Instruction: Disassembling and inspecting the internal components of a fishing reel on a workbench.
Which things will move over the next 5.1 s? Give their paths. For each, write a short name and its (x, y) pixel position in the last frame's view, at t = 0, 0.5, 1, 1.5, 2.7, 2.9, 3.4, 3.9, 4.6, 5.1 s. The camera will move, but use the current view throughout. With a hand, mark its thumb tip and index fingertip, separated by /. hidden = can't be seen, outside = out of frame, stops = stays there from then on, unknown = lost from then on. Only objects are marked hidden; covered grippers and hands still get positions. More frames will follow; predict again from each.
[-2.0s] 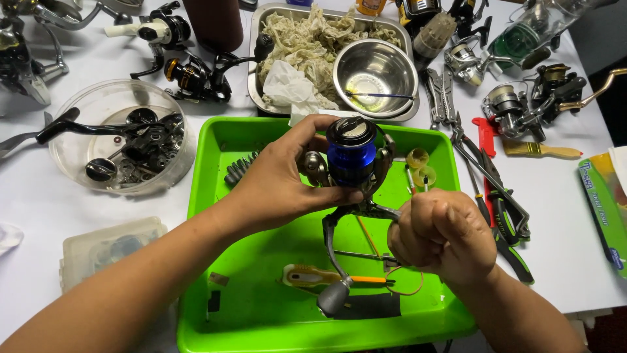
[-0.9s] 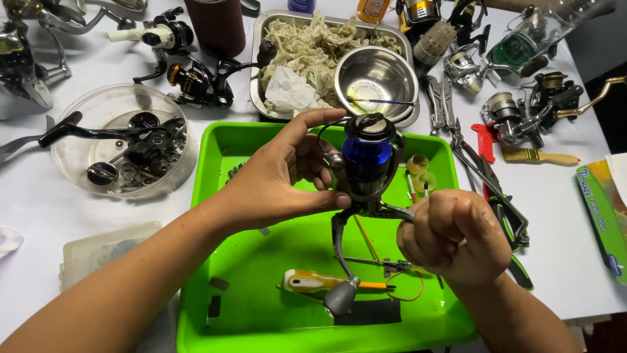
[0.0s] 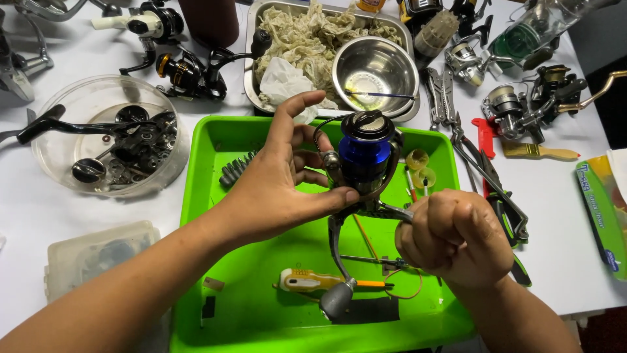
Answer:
spinning reel with blue spool: (364, 174) (366, 172) (403, 148) (427, 142) (460, 148) (430, 177) (495, 134) (491, 151) (448, 160) (402, 165)
left hand: (355, 198)/(325, 96) (341, 178)/(319, 89) (362, 246)/(364, 231) (344, 254)/(336, 232) (358, 254)/(349, 233) (340, 172)/(332, 163) (255, 120)/(260, 71) (171, 308)/(177, 265) (173, 248)/(180, 252) (366, 188)/(377, 89)
right hand: (465, 208)/(451, 244) (461, 206)/(452, 241) (480, 142)/(468, 191) (559, 135)/(528, 193) outside/(586, 243) (536, 199)/(520, 248) outside/(613, 223) outside/(582, 240) (579, 210)/(522, 234) (575, 222)/(498, 240)

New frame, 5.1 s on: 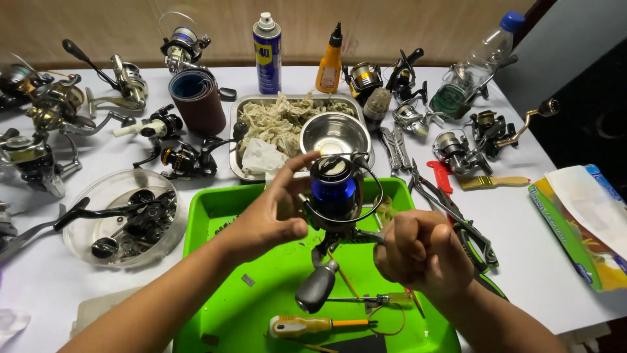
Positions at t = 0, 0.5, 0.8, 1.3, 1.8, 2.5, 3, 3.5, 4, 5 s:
spinning reel with blue spool: (335, 208) (302, 197) (306, 203) (304, 205) (300, 202) (309, 220) (314, 214) (306, 212) (288, 188) (279, 168)
left hand: (304, 227)/(320, 155) (319, 211)/(319, 188) (320, 217)/(318, 193) (321, 222)/(319, 181) (323, 216)/(301, 173) (321, 233)/(313, 188) (320, 226)/(312, 185) (315, 225)/(307, 179) (302, 192)/(299, 163) (310, 196)/(305, 163)
right hand: (443, 231)/(420, 256) (363, 196)/(359, 175) (354, 174)/(345, 144) (310, 175)/(312, 167) (308, 170)/(336, 179) (328, 222)/(295, 193) (326, 222)/(307, 182) (319, 213)/(292, 176) (353, 141)/(343, 91) (371, 179)/(389, 118)

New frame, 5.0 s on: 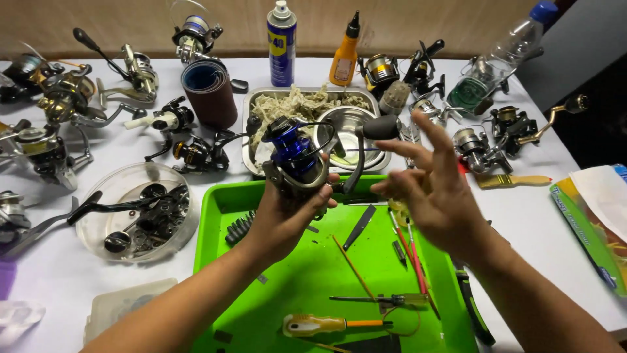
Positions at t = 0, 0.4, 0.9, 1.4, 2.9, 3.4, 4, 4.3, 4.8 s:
spinning reel with blue spool: (297, 165) (323, 177) (409, 175) (537, 90) (312, 8) (291, 37) (298, 21) outside outside
blue WD-40 spray can: (282, 48) (282, 48) (282, 48) (282, 48) (251, 44) (251, 42) (254, 17) stops
left hand: (329, 195)/(324, 160) (322, 216)/(292, 161) (375, 255)/(385, 176) (260, 143)/(272, 112) (258, 44)/(248, 2) (255, 41)/(255, 17) (272, 2)/outside (330, 1)/outside outside/(316, 2)
right hand: (395, 178)/(417, 114) (321, 232)/(340, 142) (383, 202)/(382, 182) (510, 109)/(495, 78) (301, 2)/(305, 13) (280, 36)/(288, 45) (289, 30)/(296, 40) outside/(309, 10) (325, 55)/outside

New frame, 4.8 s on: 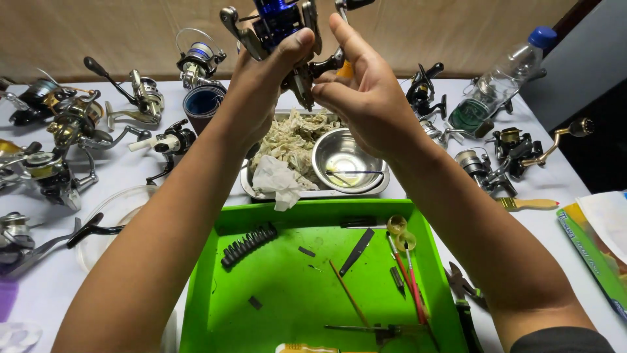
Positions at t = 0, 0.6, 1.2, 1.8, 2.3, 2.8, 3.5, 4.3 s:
spinning reel with blue spool: (286, 34) (274, 31) (273, 33) (284, 40) (303, 53) (300, 64) (291, 72) (289, 74)
left hand: (308, 40)/(305, 39) (305, 63)/(249, 6) (297, 63)/(246, 8) (309, 53)/(255, 34) (333, 59)/(282, 14) (232, 197)/(232, 166) (262, 264)/(276, 258) (261, 265)/(277, 259)
right hand: (314, 89)/(329, 18) (346, 41)/outside (332, 61)/(328, 51) (337, 42)/(341, 12) (302, 39)/(321, 35) (294, 47)/(304, 52) (283, 69)/(295, 45) unknown

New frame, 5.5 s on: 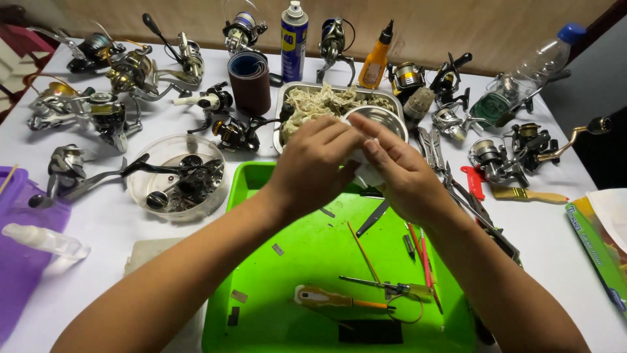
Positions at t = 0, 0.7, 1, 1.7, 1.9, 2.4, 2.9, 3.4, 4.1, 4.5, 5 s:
crumpled white tissue: (364, 167) (343, 173) (343, 181) (327, 181) (327, 182) (325, 179) (321, 177) (322, 175) (324, 178) (328, 181) (349, 160)
left hand: (357, 155)/(362, 141) (325, 184)/(325, 155) (331, 187)/(336, 160) (323, 181)/(332, 162) (321, 180)/(332, 166) (325, 177)/(335, 157) (324, 180)/(334, 153) (328, 180)/(332, 186) (329, 184)/(331, 202) (338, 197)/(344, 202) (331, 192)/(338, 164)
right hand: (371, 147)/(356, 113) (349, 170)/(337, 159) (341, 178)/(334, 174) (334, 182)/(325, 172) (332, 183)/(331, 180) (328, 180)/(329, 178) (333, 181)/(327, 179) (331, 179)/(330, 176) (327, 185)/(315, 165) (331, 194)/(322, 175) (356, 163)/(340, 148)

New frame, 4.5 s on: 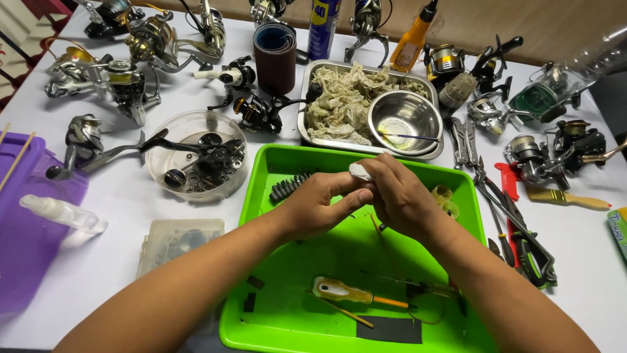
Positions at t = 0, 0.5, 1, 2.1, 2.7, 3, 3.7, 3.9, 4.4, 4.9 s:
crumpled white tissue: (360, 172) (382, 149) (364, 178) (365, 165) (375, 187) hidden hidden hidden (406, 155) hidden
left hand: (372, 189)/(377, 195) (362, 183)/(374, 154) (351, 173)/(374, 152) (349, 176)/(360, 163) (346, 164)/(354, 152) (349, 165)/(356, 151) (358, 180)/(372, 166) (358, 181)/(372, 167) (357, 179)/(369, 158) (354, 180)/(362, 158)
right hand: (362, 185)/(354, 164) (390, 153)/(373, 136) (364, 167)/(357, 157) (366, 168)/(361, 148) (378, 163)/(368, 177) (383, 167)/(361, 172) (386, 169)/(371, 149) (384, 170)/(363, 163) (405, 157)/(388, 150) (380, 160)/(365, 147)

